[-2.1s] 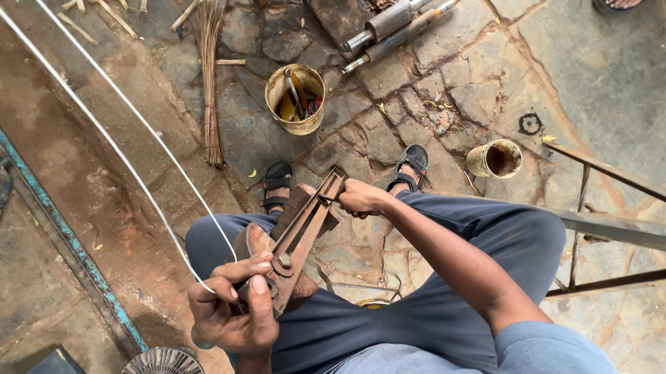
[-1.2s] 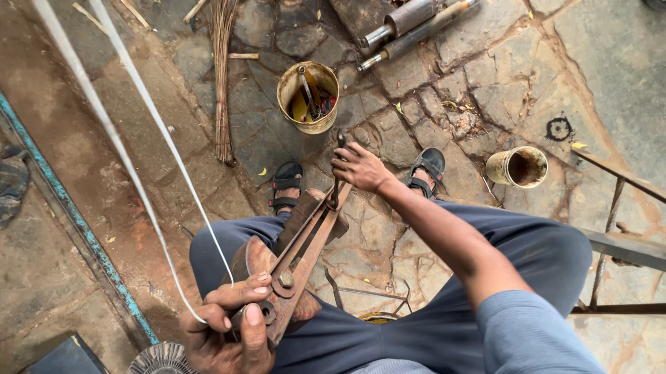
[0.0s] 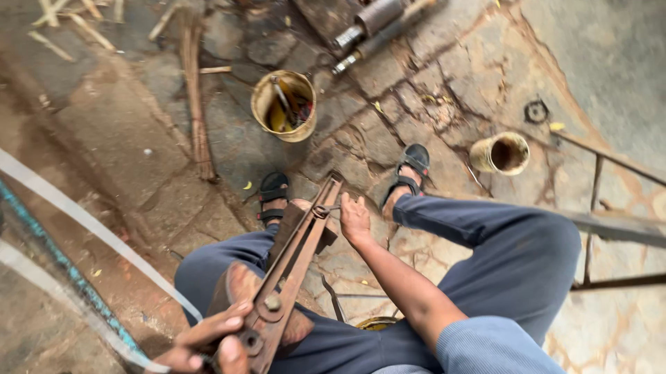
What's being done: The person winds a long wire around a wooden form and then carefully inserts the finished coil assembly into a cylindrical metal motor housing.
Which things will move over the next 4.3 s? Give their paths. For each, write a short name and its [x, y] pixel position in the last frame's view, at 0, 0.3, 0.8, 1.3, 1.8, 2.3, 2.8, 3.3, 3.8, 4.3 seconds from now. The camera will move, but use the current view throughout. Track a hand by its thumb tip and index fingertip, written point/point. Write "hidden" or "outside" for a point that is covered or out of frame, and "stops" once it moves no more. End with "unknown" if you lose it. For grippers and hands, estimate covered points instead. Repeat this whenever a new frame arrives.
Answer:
coil winding form with stepped wooden blocks on a slotted metal rail: [291, 265] [284, 263] [301, 232] [331, 200] [271, 308] [333, 356] [341, 338] [346, 341] [361, 329] [360, 330]
white wire loop with twisted ends: [78, 260] [76, 291] [192, 171] [175, 75] outside [135, 336] [142, 329] outside outside outside
steel wrench: [333, 208] [382, 209] [361, 255] stops
left hand: [218, 340]/[209, 338] [204, 342]/[207, 329] [294, 252]/[262, 265] [309, 152]/[259, 145] outside [194, 333]/[171, 344] [186, 315]/[166, 319] outside outside outside
right hand: [348, 207]/[347, 203] [383, 220]/[382, 225] [352, 206]/[358, 199] [348, 233]/[340, 227] [384, 254]/[397, 224] outside outside [441, 315]/[453, 260] [422, 304]/[459, 239] [413, 320]/[435, 247]

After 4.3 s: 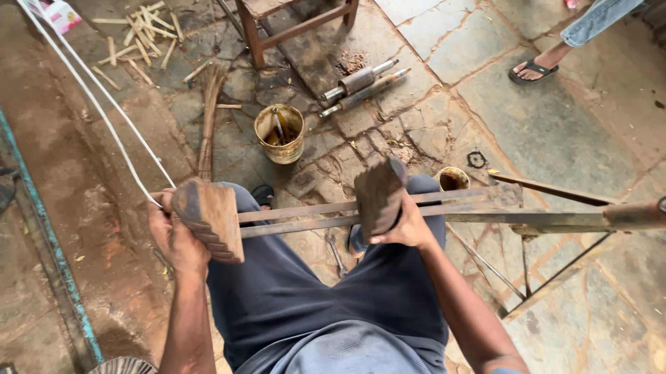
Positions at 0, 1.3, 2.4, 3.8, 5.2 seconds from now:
coil winding form with stepped wooden blocks on a slotted metal rail: [331, 215] [345, 218] [330, 213] [324, 207] [310, 211]
white wire loop with twisted ends: [104, 109] [301, 141] [351, 172] [328, 185] [310, 191]
left hand: [175, 201]/[173, 200] [196, 239]/[166, 241] [215, 227]/[193, 213] [381, 243]/[370, 162] [347, 238]/[345, 212]
right hand: [372, 242]/[387, 185] [438, 186]/[400, 167] [504, 153]/[489, 147] [473, 177]/[461, 177] [362, 211]/[401, 194]

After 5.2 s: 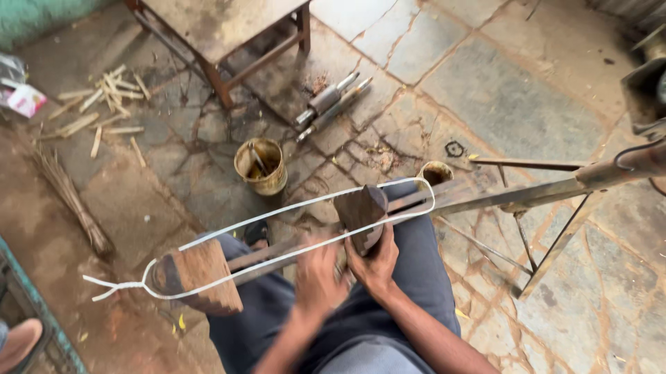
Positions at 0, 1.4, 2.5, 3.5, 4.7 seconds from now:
coil winding form with stepped wooden blocks on a slotted metal rail: [297, 247] [305, 244] stops
left hand: [342, 264]/[333, 238] [343, 225]/[363, 217] [344, 228]/[358, 220] [316, 222]/[308, 236] [333, 226]/[354, 216]

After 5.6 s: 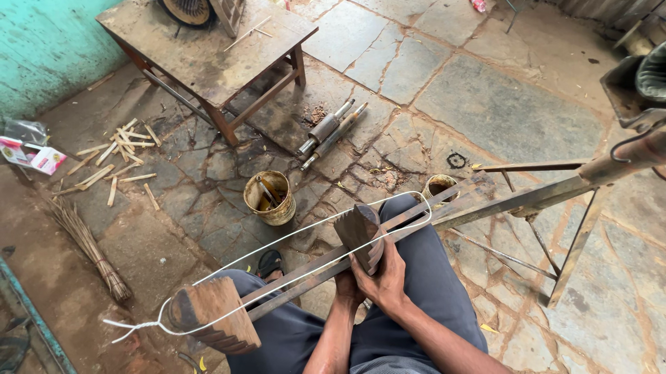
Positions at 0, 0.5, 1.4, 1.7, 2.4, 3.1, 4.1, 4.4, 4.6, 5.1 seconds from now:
coil winding form with stepped wooden blocks on a slotted metal rail: [317, 270] [318, 270] [316, 271] [322, 273] [321, 278] [313, 282] [323, 279] [325, 275] [325, 278] [331, 277]
left hand: [343, 250]/[363, 238] [342, 251]/[366, 239] [347, 284]/[347, 291] [330, 249]/[323, 264] [348, 269]/[327, 241] [379, 300]/[322, 224] [380, 296]/[332, 219] [378, 293]/[332, 217] [379, 294]/[335, 216] [362, 293]/[326, 243]
right hand: [354, 256]/[375, 224] [354, 256]/[377, 225] [351, 256]/[375, 232] [351, 259]/[380, 232] [377, 281]/[390, 236] [373, 230]/[381, 230] [385, 236]/[386, 231] [385, 232]/[385, 229] [387, 233]/[388, 230] [378, 281]/[387, 229]

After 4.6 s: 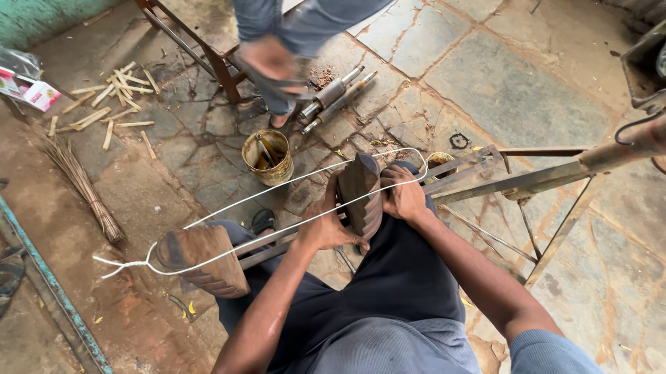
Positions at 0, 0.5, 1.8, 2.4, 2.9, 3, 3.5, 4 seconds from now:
left hand: [367, 248]/[333, 169] [351, 246]/[322, 194] [342, 210]/[359, 203] [344, 209]/[360, 201] [349, 244]/[352, 244] [324, 228]/[322, 226] [333, 210]/[328, 210] [324, 202]/[314, 187]
right hand: [383, 193]/[384, 190] [369, 235]/[384, 187] [347, 214]/[365, 185] [349, 212]/[368, 181] [344, 211]/[367, 186] [342, 213]/[370, 183] [343, 213]/[365, 193] [343, 212]/[371, 188]

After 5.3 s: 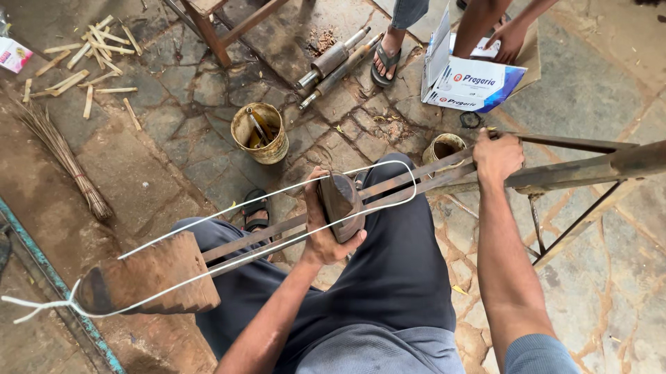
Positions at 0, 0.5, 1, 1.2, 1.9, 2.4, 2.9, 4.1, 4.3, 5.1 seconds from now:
left hand: [364, 231]/[315, 173] [392, 214]/[343, 156] [401, 221]/[373, 163] [413, 221]/[384, 164] [410, 214]/[368, 148] [382, 238]/[354, 166] [350, 227]/[334, 187] [343, 227]/[333, 192] [339, 224]/[332, 193] [357, 248]/[356, 245]
right hand: [482, 129]/[497, 138] [481, 129]/[494, 135] [485, 131]/[499, 142] [474, 139]/[493, 153] [473, 134]/[483, 143] [477, 129]/[489, 133] [427, 124]/[382, 151] [373, 195]/[402, 174] [375, 193]/[399, 177] [373, 194]/[394, 174]

